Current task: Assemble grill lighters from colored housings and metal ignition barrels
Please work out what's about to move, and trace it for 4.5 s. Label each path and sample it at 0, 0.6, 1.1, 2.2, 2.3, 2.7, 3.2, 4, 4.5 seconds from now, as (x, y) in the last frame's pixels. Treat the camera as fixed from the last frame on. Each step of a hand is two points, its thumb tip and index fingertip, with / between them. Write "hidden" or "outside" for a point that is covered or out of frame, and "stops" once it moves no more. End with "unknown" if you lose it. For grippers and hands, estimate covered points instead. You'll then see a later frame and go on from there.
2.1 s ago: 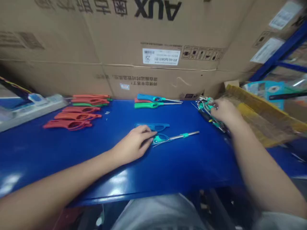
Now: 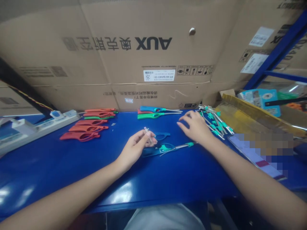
small clear fuel tank with valve: (148, 136) (149, 138) (148, 138) (154, 146) (155, 146) (156, 149) stops
left hand: (154, 132)/(155, 137) (155, 136)/(155, 135) (155, 135)/(155, 136) (159, 143)/(160, 145) (160, 144)/(160, 146) (161, 147)/(160, 149) (161, 148)/(161, 151) (163, 149)/(162, 144) (162, 148)/(160, 152)
right hand: (178, 123)/(180, 122) (199, 123)/(198, 120) (165, 157)/(161, 155) (163, 146)/(165, 146) (163, 146)/(164, 147) (161, 150)/(163, 150) (162, 150)/(164, 151) (161, 152)/(162, 152) (160, 147)/(164, 148)

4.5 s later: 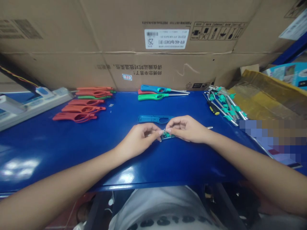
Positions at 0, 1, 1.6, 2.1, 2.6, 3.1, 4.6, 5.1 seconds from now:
small clear fuel tank with valve: (159, 134) (159, 133) (159, 133) (158, 134) (156, 135) (154, 136) (153, 138) (153, 138)
left hand: (165, 132)/(163, 137) (165, 130)/(163, 136) (164, 130)/(163, 137) (162, 134)/(162, 136) (158, 135)/(156, 135) (153, 139)/(153, 138) (151, 139)/(150, 141) (150, 140)/(150, 140)
right hand: (164, 131)/(167, 132) (163, 130)/(166, 132) (164, 131)/(166, 131) (165, 129)/(164, 129) (166, 127)/(165, 128) (166, 128)/(164, 129) (175, 152)/(157, 143) (176, 134)/(171, 133)

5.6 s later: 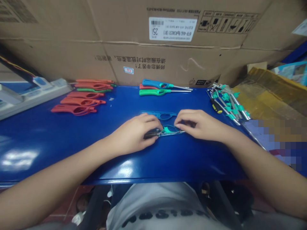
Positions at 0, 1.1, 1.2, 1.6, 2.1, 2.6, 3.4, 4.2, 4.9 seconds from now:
blue lighter body with metal barrel: (169, 131) (167, 133) (166, 134) (165, 133) (165, 133) (166, 132) (166, 127) (170, 121) (167, 127)
blue housing cover half: (160, 115) (162, 124) (161, 126) (160, 130) (161, 131) (161, 130) (163, 125) (164, 119) (164, 128)
left hand: (157, 137)/(163, 132) (154, 131)/(157, 123) (152, 133)/(157, 124) (151, 137)/(154, 129) (154, 137)/(155, 130) (154, 138)/(155, 130) (156, 129)/(156, 126) (156, 127)/(159, 113) (160, 135)/(160, 130)
right hand: (177, 126)/(175, 127) (171, 127)/(167, 118) (170, 129)/(166, 120) (169, 134)/(164, 125) (170, 135)/(166, 127) (170, 136)/(166, 127) (172, 130)/(170, 127) (177, 117)/(181, 122) (170, 132)/(165, 126)

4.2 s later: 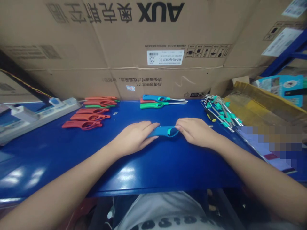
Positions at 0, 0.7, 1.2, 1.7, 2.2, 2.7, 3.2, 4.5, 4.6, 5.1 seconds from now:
blue housing cover half: (163, 131) (162, 139) (163, 134) (159, 129) (159, 133) (159, 135) (161, 132) (163, 132) stops
left hand: (156, 138)/(159, 126) (161, 145)/(160, 141) (159, 141)/(163, 132) (155, 135)/(157, 129) (160, 139)/(153, 147) (163, 145)/(155, 147) (159, 141)/(162, 131) (152, 137)/(155, 130) (152, 137)/(155, 131) (155, 137)/(158, 130)
right hand: (175, 128)/(179, 132) (169, 142)/(165, 137) (175, 134)/(175, 133) (185, 126)/(184, 123) (176, 135)/(172, 133) (176, 135)/(171, 134) (177, 131)/(173, 129) (189, 119)/(192, 118) (194, 118)/(198, 115) (207, 116)/(209, 111)

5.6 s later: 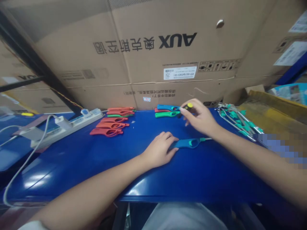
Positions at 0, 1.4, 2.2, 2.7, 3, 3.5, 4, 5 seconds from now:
blue lighter body with metal barrel: (191, 143) (183, 145) (196, 145) (196, 145) (196, 145) (197, 145) (197, 145) (190, 146)
blue housing cover half: (185, 143) (177, 146) (189, 146) (191, 145) (191, 146) (192, 145) (191, 146) (187, 146)
black and yellow screwdriver: (188, 107) (144, 115) (199, 117) (199, 122) (198, 124) (202, 121) (202, 122) (215, 138)
left hand: (176, 148)/(178, 141) (175, 153)/(182, 141) (185, 158)/(184, 142) (187, 152)/(186, 144) (186, 152)/(186, 150) (185, 148)/(184, 148) (185, 148)/(183, 148) (185, 153)/(185, 152)
right hand: (185, 109)/(185, 110) (143, 116)/(143, 115) (203, 103)/(199, 113) (197, 109)/(198, 116) (196, 111)/(197, 118) (201, 109)/(202, 116) (201, 110)/(202, 116) (197, 144)/(209, 135)

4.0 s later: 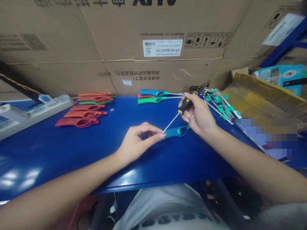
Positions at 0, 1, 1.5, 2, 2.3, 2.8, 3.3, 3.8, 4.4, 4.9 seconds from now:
blue lighter body with metal barrel: (177, 132) (172, 133) (173, 133) (172, 134) (171, 135) stops
blue housing cover half: (172, 133) (168, 133) (168, 134) (167, 135) (165, 137) stops
black and yellow screwdriver: (184, 106) (193, 124) (176, 116) (179, 108) (173, 111) (173, 112) (172, 115) (173, 116) (172, 121) (167, 117)
left hand: (165, 136)/(163, 136) (165, 141)/(166, 140) (167, 144)/(166, 144) (164, 145)/(164, 129) (161, 145)/(165, 132) (161, 145)/(165, 132) (162, 144)/(165, 132) stops
right hand: (184, 92)/(185, 100) (175, 131)/(186, 121) (170, 128)/(170, 101) (170, 119)/(179, 91) (168, 119)/(173, 95) (167, 121)/(171, 96) (167, 125)/(171, 99) (166, 127)/(171, 101) (165, 130)/(169, 106) (167, 126)/(161, 102)

